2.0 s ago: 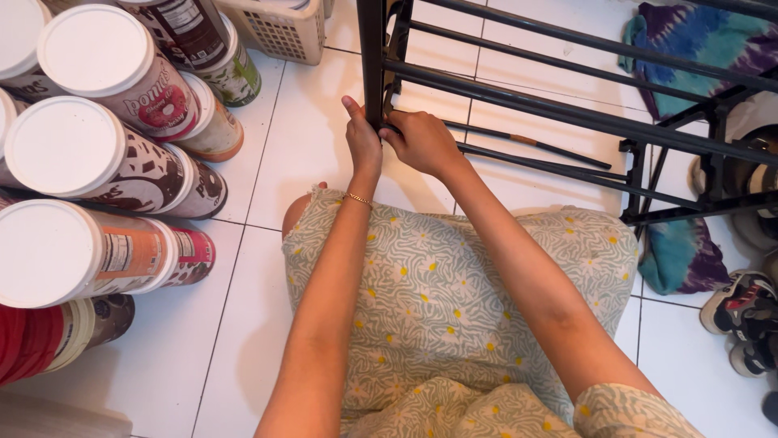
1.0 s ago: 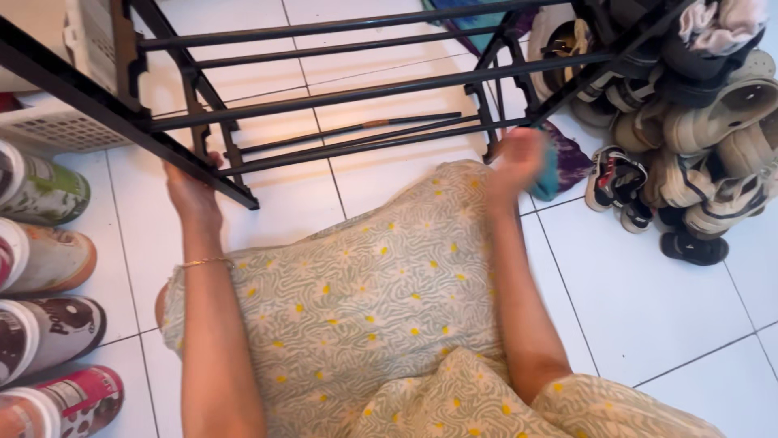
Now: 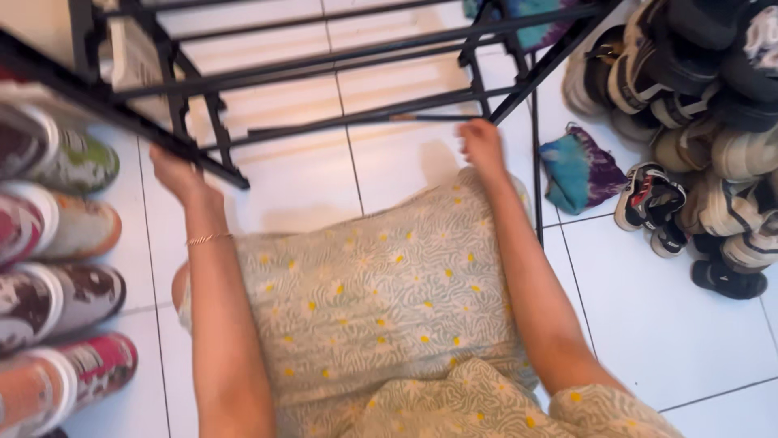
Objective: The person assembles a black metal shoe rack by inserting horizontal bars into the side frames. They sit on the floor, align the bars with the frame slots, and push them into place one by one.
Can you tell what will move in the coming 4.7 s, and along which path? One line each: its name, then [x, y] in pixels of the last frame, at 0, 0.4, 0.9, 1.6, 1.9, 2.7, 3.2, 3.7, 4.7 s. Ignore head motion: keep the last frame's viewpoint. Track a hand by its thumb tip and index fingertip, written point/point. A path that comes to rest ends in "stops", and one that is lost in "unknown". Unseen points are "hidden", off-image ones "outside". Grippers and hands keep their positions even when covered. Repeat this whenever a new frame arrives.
black metal shoe rack: [340, 67] [353, 67] [366, 93] [370, 76] [378, 84] [360, 65] [358, 62] [353, 67] [363, 76]
black rod with brown tape: [371, 119] [375, 127] [363, 151] [371, 181] stops
plain black rod: [536, 152] [536, 152] [536, 152] [536, 152] [561, 177] [708, 199] [512, 231] [404, 162] [390, 148]
left hand: [159, 143]/[177, 135] [203, 133]/[203, 130] [198, 129]/[193, 128] [247, 148]/[204, 124] [246, 152]/[202, 132] [240, 141]/[197, 131] [223, 140]/[209, 129] [214, 135]/[215, 134] [221, 132]/[224, 135]
right hand: [464, 129]/[462, 135] [407, 140]/[400, 124] [392, 143]/[390, 143] [377, 191]/[375, 174] [543, 176]/[549, 176] [711, 206]/[689, 188] [496, 232]/[498, 224] [357, 170]/[349, 162] [347, 158]/[344, 152]

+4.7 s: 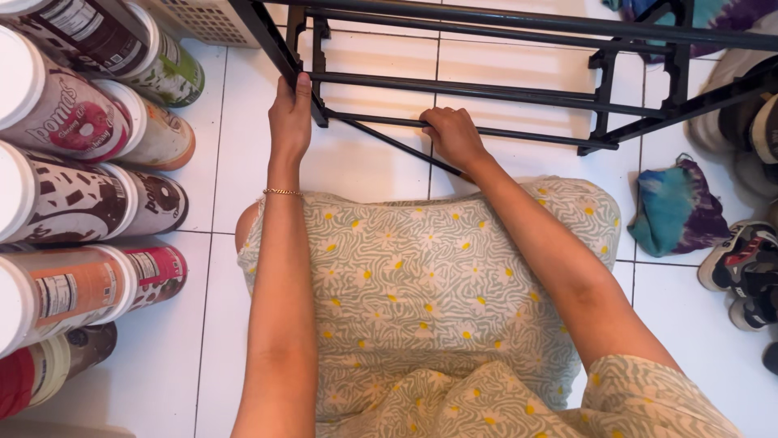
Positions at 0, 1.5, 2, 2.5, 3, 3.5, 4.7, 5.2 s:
black metal shoe rack: [474, 43] [497, 29] [475, 40] [458, 32] [471, 29] [469, 19] [493, 4] [507, 13]
plain black rod: [472, 130] [450, 128] [456, 136] [451, 129] [465, 129] [457, 119] [461, 113] [457, 124]
left hand: [303, 73]/[302, 74] [404, 147]/[397, 143] [327, 134]/[321, 132] [318, 119]/[308, 109] [335, 104]/[327, 100] [334, 108]/[327, 101] [484, 135]/[488, 118] [593, 142]/[592, 134]
right hand: [424, 130]/[423, 123] [588, 139]/[597, 133] [585, 140]/[595, 149] [470, 119]/[471, 123] [352, 111]/[350, 107] [345, 110]/[341, 106] [605, 118]/[630, 110] [603, 126]/[609, 124]

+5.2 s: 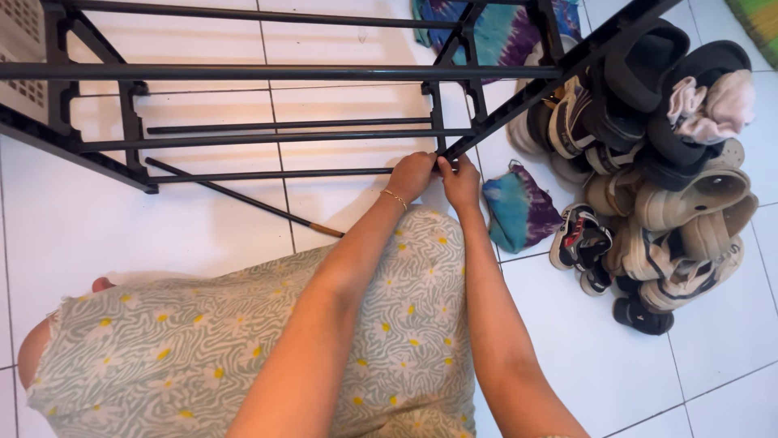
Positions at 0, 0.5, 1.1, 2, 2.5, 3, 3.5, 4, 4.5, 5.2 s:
black metal shoe rack: [286, 73] [286, 80] [276, 90] [270, 88] [270, 88] [283, 54] [304, 47] [317, 36] [309, 78] [233, 99]
black rod with brown tape: [289, 217] [289, 217] [289, 217] [289, 217] [293, 213] [384, 201] [538, 130] [521, 84] [362, 250] [194, 332]
plain black rod: [298, 174] [293, 170] [288, 171] [280, 172] [300, 190] stops
left hand: [435, 174]/[433, 167] [426, 166]/[431, 164] [428, 163]/[430, 167] [421, 166]/[421, 153] [125, 207]/[106, 197] [67, 158]/[55, 138] [93, 184]/[71, 162] [144, 206]/[87, 163] outside/[75, 61] outside/[48, 165]
right hand: [440, 159]/[446, 155] [441, 158]/[448, 154] [444, 156]/[444, 158] [432, 165]/[452, 158] [293, 219]/[286, 209] [436, 214]/[428, 212] [530, 124]/[534, 106] [506, 87]/[517, 62] [229, 329]/[279, 284] [178, 340]/[205, 325]

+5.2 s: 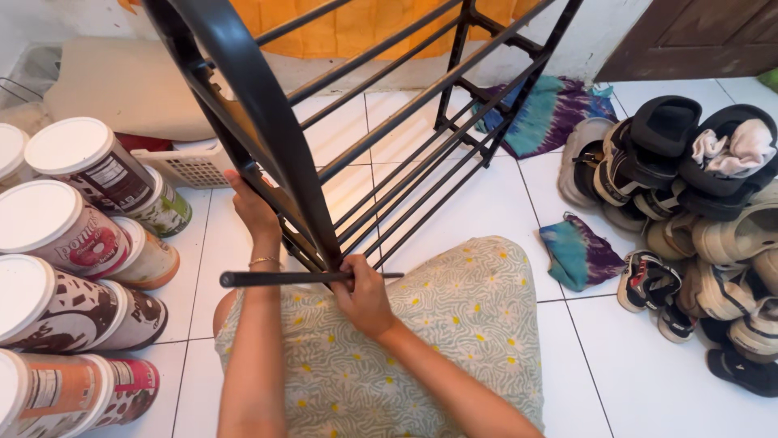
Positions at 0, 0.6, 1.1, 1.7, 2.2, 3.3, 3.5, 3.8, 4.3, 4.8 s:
black metal shoe rack: [377, 128] [327, 125] [465, 107] [456, 100] [447, 108] [418, 141] [420, 144] [413, 146] [415, 148] [412, 156]
black rod with brown tape: [334, 277] [412, 198] [525, 157] [645, 187] [462, 191] [421, 219] [418, 218] [417, 218] [417, 220] [411, 212]
left hand: [223, 174]/[267, 186] [243, 190]/[282, 197] [409, 211]/[401, 188] [545, 179]/[541, 171] [331, 158]/[304, 140] [301, 212]/[284, 194] [299, 216]/[301, 207] stops
right hand: [328, 275]/[344, 266] [382, 225]/[399, 229] [504, 149]/[517, 150] [718, 151]/[695, 149] [449, 189]/[446, 175] [373, 218]/[356, 208] [372, 218]/[354, 208] [373, 218]/[357, 209] [369, 218]/[359, 212] [366, 214]/[361, 210]

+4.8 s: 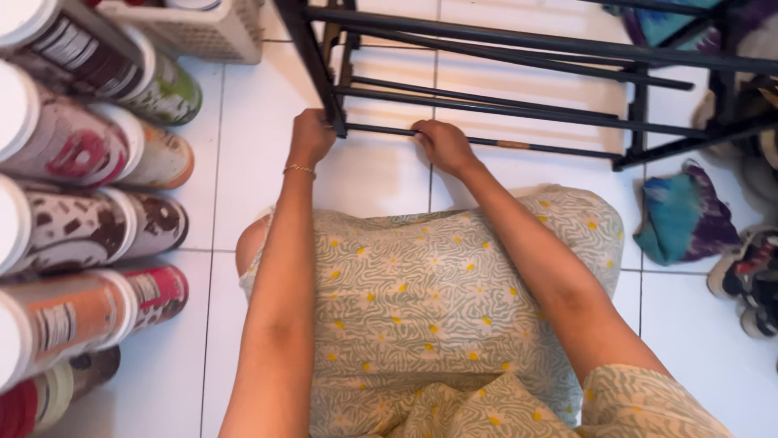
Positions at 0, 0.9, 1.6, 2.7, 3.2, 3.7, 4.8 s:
black metal shoe rack: [504, 61] [496, 48] [498, 58] [460, 57] [454, 53] [449, 52] [436, 64]
black rod with brown tape: [480, 141] [499, 136] [491, 147] [541, 130] [537, 122] [521, 129] [524, 107]
plain black rod: [486, 102] [486, 102] [486, 102] [486, 102] [486, 102] [486, 102] [446, 93]
left hand: [332, 126]/[334, 121] [337, 120]/[324, 121] [337, 122]/[327, 121] [571, 147]/[574, 146] [565, 145]/[571, 145] [567, 152]/[568, 150] [571, 113]/[575, 105]
right hand: [419, 137]/[414, 130] [417, 137]/[414, 128] [419, 140]/[413, 131] [593, 154]/[608, 140] [594, 148]/[602, 142] [593, 151]/[600, 148] [581, 150]/[590, 156]

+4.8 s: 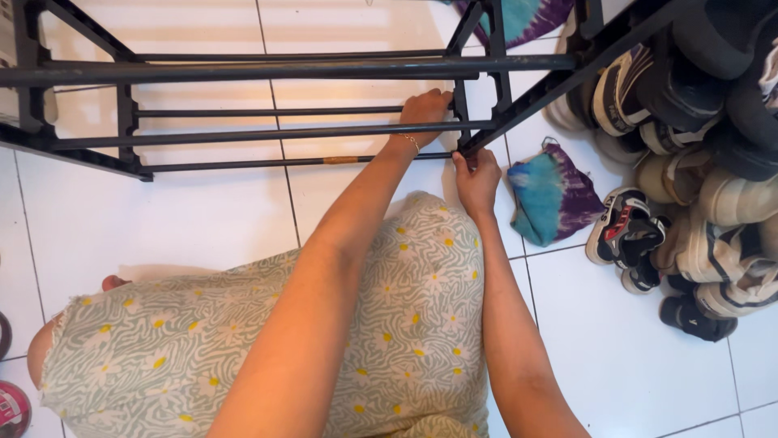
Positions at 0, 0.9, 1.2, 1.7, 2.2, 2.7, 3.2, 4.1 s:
black metal shoe rack: [292, 73] [285, 68] [289, 40] [291, 34] [291, 38] [299, 32] [316, 33] outside
black rod with brown tape: [306, 162] [306, 162] [306, 162] [286, 143] [287, 136] [283, 129] [282, 131] [318, 225]
plain black rod: [292, 112] [295, 105] [295, 87] [288, 82] stops
left hand: [444, 114]/[448, 105] [451, 105]/[448, 103] [445, 100]/[448, 76] [428, 149]/[432, 145] [426, 151]/[429, 149] [419, 154]/[425, 152] [417, 162]/[425, 160] [339, 168]/[325, 135]
right hand: [455, 155]/[466, 160] [452, 156]/[460, 151] [449, 153]/[459, 154] [452, 156]/[456, 153] [447, 154]/[449, 150] [445, 163]/[444, 155] [442, 178]/[447, 175] [463, 151]/[480, 142]

